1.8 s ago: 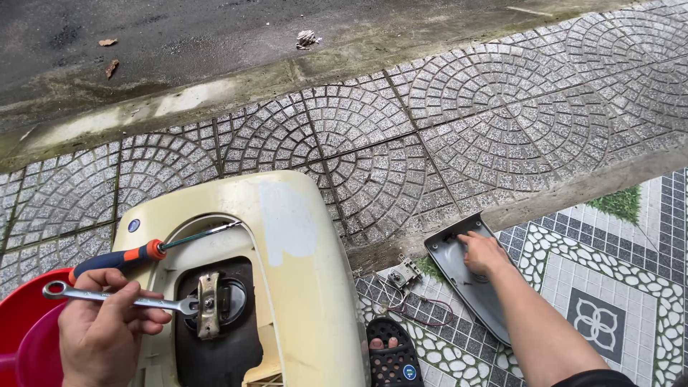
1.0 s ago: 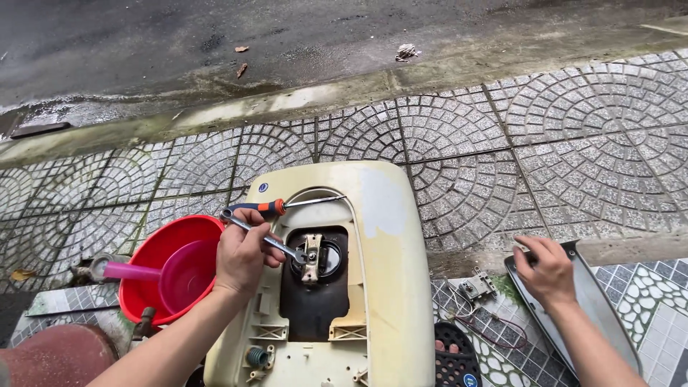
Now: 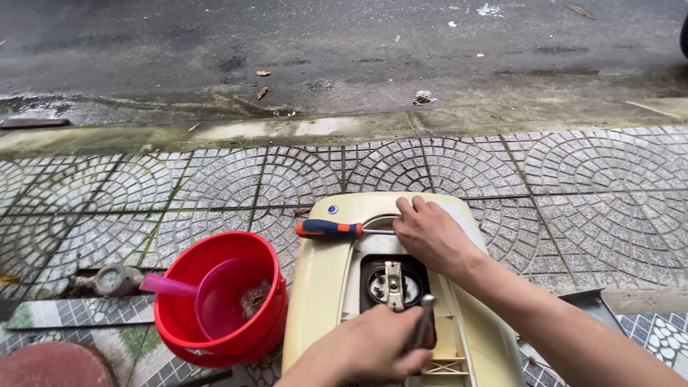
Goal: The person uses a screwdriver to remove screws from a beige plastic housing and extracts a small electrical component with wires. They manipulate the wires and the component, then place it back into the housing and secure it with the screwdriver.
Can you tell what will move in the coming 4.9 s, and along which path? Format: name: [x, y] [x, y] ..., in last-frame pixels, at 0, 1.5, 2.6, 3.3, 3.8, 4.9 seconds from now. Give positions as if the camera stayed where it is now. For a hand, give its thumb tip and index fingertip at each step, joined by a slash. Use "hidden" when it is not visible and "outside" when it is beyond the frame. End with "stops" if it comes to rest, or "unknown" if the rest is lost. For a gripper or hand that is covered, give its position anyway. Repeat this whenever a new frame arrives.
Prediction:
orange and navy screwdriver: [353, 230] [319, 189] [317, 204] [322, 204] [322, 203] [279, 189]
silver combination wrench: [420, 333] [408, 363] stops
left hand: [424, 356]/[417, 338] [314, 197]/[333, 206] [314, 219]/[334, 224] [318, 217]/[337, 224] [317, 217]/[338, 224] [276, 199]/[294, 200]
right hand: [406, 228]/[408, 230] [426, 242]/[429, 237] [398, 260]/[390, 258] [389, 267]/[388, 265] [391, 267]/[388, 265] [392, 260]/[377, 252]

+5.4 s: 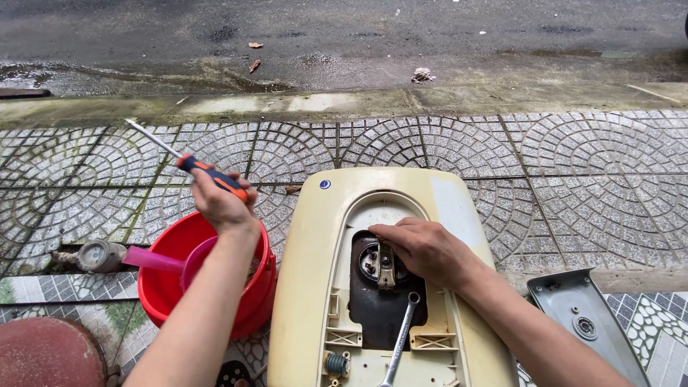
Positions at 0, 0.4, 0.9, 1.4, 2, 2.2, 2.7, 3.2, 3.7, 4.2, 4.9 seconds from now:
orange and navy screwdriver: [189, 164] [254, 112] [348, 124] [432, 150] [441, 158] [466, 179] [487, 189] [323, 153] [327, 178] [328, 189] [348, 199]
left hand: [192, 171]/[210, 168] [260, 130]/[246, 123] [336, 135]/[308, 119] [423, 158]/[405, 132] [437, 161]/[420, 137] [462, 181]/[446, 156] [478, 197]/[467, 167] [292, 128]/[276, 121] [301, 151]/[287, 143] [297, 162]/[285, 158] [356, 188]/[333, 155]
right hand: [388, 238]/[371, 229] [390, 241]/[372, 237] [390, 238]/[376, 227] [390, 236]/[378, 228] [389, 236]/[379, 227] [393, 237]/[393, 234] [390, 234]/[400, 235] [389, 242]/[379, 233] [388, 245]/[378, 228] [387, 242]/[380, 231] [387, 249]/[386, 223]

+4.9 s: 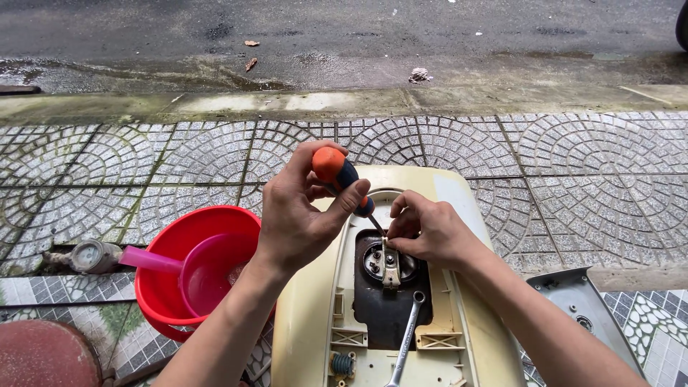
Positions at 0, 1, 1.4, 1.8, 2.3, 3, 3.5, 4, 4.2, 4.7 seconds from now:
orange and navy screwdriver: [357, 196] [367, 192] [381, 183] [414, 183] [398, 180] [395, 183] [396, 185] [399, 181] [398, 180] [402, 183]
left hand: [365, 184]/[342, 151] [385, 176]/[360, 143] [404, 171]/[384, 120] [460, 168]/[448, 123] [424, 131]/[419, 100] [407, 125]/[417, 98] [416, 134]/[418, 106] [421, 149]/[421, 95] [411, 145]/[420, 87] [423, 148]/[436, 94]
right hand: [391, 247]/[390, 221] [393, 247]/[392, 219] [390, 246]/[396, 220] [393, 244]/[395, 222] [386, 253]/[385, 214] [380, 289]/[377, 211] [394, 293]/[375, 216] [382, 291]/[379, 210] [390, 241]/[378, 219] [394, 241]/[384, 230]

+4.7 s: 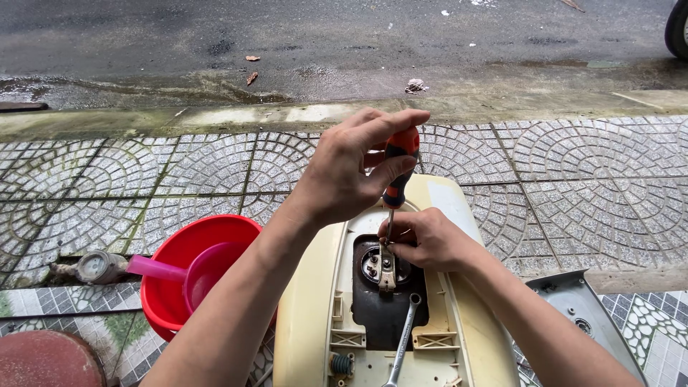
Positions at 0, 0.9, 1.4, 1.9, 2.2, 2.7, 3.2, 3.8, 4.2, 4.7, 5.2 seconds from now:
orange and navy screwdriver: [394, 189] [388, 184] [392, 189] [401, 165] [386, 193] [403, 219] [396, 217] [388, 216] [387, 189] [397, 203] [395, 203]
left hand: [413, 156]/[422, 106] [394, 168]/[417, 115] [403, 175]/[425, 120] [440, 132]/[426, 143] [404, 136]/[389, 155] [472, 148]/[429, 198] [464, 120]/[441, 148] [428, 106]/[416, 112] [406, 80]/[385, 151] [431, 105]/[417, 166] [454, 124]/[435, 170]
right hand: [391, 246]/[381, 235] [389, 294]/[379, 234] [391, 297]/[376, 227] [389, 294]/[380, 233] [391, 300]/[379, 232] [390, 296]/[383, 231] [387, 298]/[387, 233] [390, 296]/[388, 237] [390, 301]/[380, 231] [389, 299]/[381, 233] [381, 296]/[383, 232]

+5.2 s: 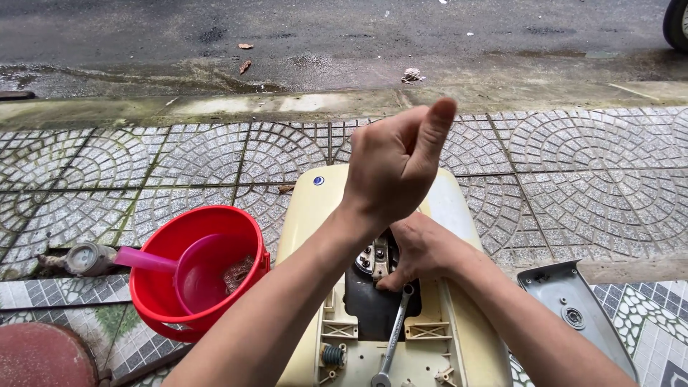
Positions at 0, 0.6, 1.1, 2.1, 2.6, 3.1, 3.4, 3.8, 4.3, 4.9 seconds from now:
orange and navy screwdriver: [388, 192] [387, 192] [400, 182] [395, 158] [393, 160] [403, 163] [409, 163] [410, 160] [421, 162] [417, 157]
left hand: [450, 108]/[429, 158] [427, 77]/[399, 138] [414, 187]/[434, 141] [441, 167]/[405, 114] [429, 168]/[407, 110] [399, 177]/[420, 116] [432, 181]/[428, 120] [435, 181]/[431, 112] [452, 183]/[438, 120] [407, 174]/[439, 104]
right hand: [375, 287]/[377, 223] [386, 284]/[378, 228] [385, 286]/[379, 231] [378, 237]/[379, 227] [379, 238]/[382, 228] [383, 234]/[386, 228] [381, 237]/[389, 231] [384, 233]/[389, 232] [392, 232]/[396, 234] [387, 236]/[395, 234]

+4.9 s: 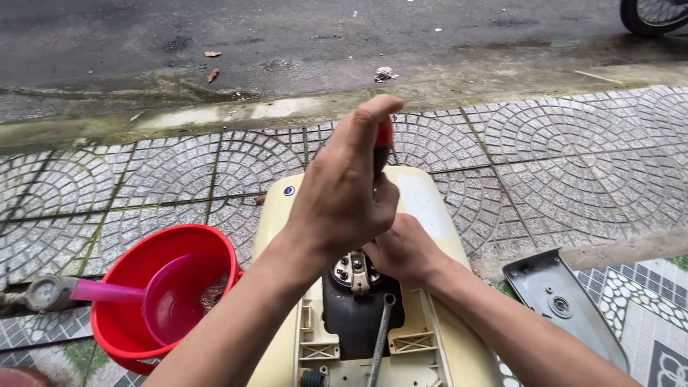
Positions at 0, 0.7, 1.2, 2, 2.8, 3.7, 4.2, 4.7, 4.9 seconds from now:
orange and navy screwdriver: [380, 163] [380, 220] [376, 222] [373, 232] [373, 228] [382, 234] [386, 239] [379, 234] [380, 235]
left hand: [372, 181]/[395, 105] [401, 215]/[398, 157] [417, 224]/[404, 166] [417, 241]/[403, 182] [413, 232]/[398, 178] [427, 241]/[417, 185] [421, 249]/[424, 192] [416, 241]/[416, 185] [420, 241]/[419, 183]
right hand: [364, 244]/[371, 240] [360, 284]/[364, 269] [363, 279]/[366, 264] [358, 276]/[350, 244] [359, 281]/[356, 262] [364, 278]/[360, 272] [361, 289]/[371, 277] [361, 287]/[360, 279] [363, 288]/[358, 278]

